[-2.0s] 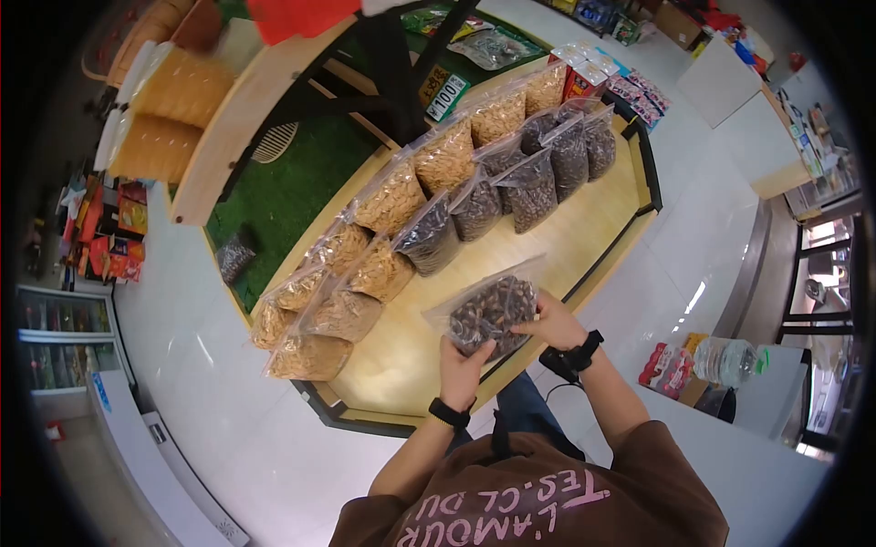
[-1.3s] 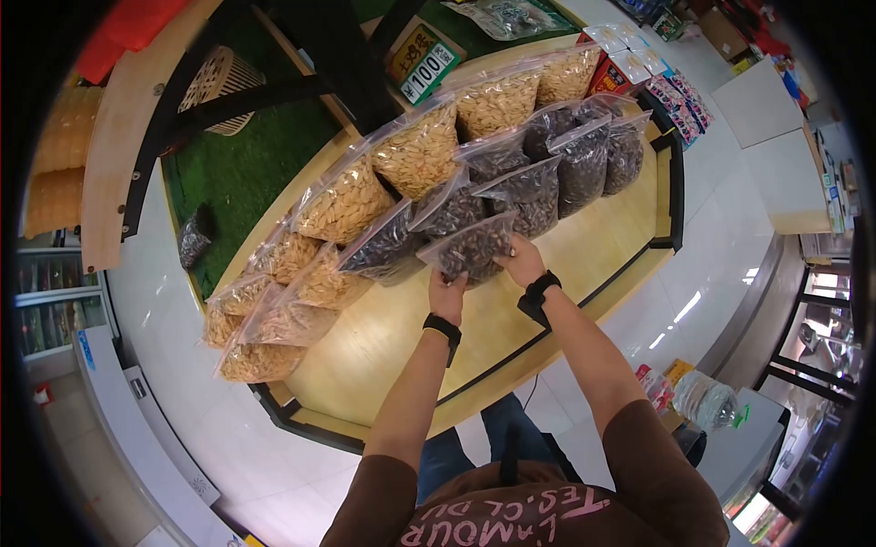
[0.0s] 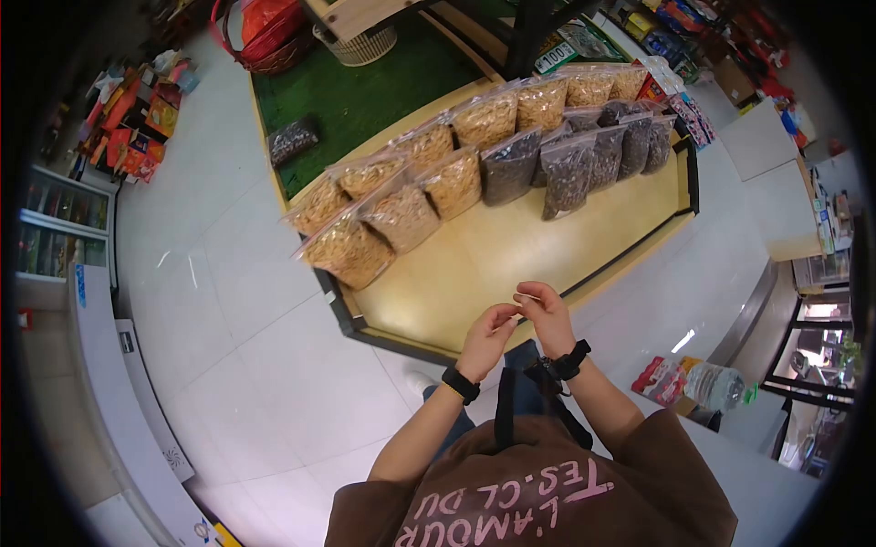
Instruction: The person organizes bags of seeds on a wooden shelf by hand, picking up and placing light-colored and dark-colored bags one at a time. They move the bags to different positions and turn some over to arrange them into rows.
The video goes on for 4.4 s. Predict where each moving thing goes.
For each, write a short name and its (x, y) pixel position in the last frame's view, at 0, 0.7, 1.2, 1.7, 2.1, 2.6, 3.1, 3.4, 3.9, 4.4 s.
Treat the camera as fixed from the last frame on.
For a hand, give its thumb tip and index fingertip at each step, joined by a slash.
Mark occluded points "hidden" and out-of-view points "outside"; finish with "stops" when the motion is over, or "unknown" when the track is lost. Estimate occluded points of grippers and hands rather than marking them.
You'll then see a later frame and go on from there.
small clear bag of black seeds: (292, 139) (292, 139) (292, 139) (292, 139) (292, 139) (292, 139) (289, 133) (279, 121) (212, 142) (173, 332)
left hand: (513, 322)/(517, 309) (359, 372)/(366, 361) (273, 329)/(281, 321) (206, 268)/(215, 262) (215, 189)/(221, 184) (274, 141)/(280, 124) (276, 131)/(290, 118) (268, 114)/(282, 106) (193, 152)/(213, 123) (160, 330)/(168, 311)
right hand: (524, 297)/(521, 285) (367, 353)/(361, 346) (290, 309)/(286, 301) (209, 261)/(209, 254) (220, 181)/(223, 176) (272, 143)/(295, 153) (282, 133)/(304, 146) (281, 125)/(300, 131) (212, 154)/(231, 153) (183, 370)/(201, 344)

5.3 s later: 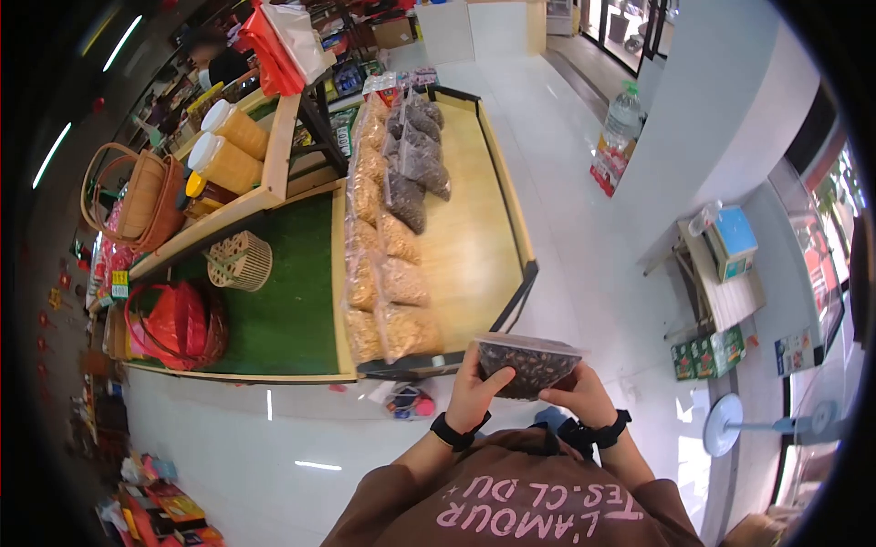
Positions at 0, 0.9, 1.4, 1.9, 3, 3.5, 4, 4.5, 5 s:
small clear bag of black seeds: (527, 366) (580, 193) (503, 162) (439, 178) (430, 202) stops
left hand: (511, 371)/(502, 339) (595, 203)/(553, 178) (523, 161)/(478, 164) (452, 174)/(426, 186) (428, 210)/(427, 221) (478, 206)/(467, 207) (510, 207)/(496, 206) (536, 198)/(523, 197) (535, 243)/(513, 238)
right hand: (542, 398)/(544, 359) (601, 197)/(589, 184) (523, 160)/(503, 149) (452, 169)/(435, 167) (432, 193)/(421, 180) (470, 193)/(461, 198) (510, 196)/(496, 201) (535, 187)/(521, 192) (522, 230)/(507, 235)

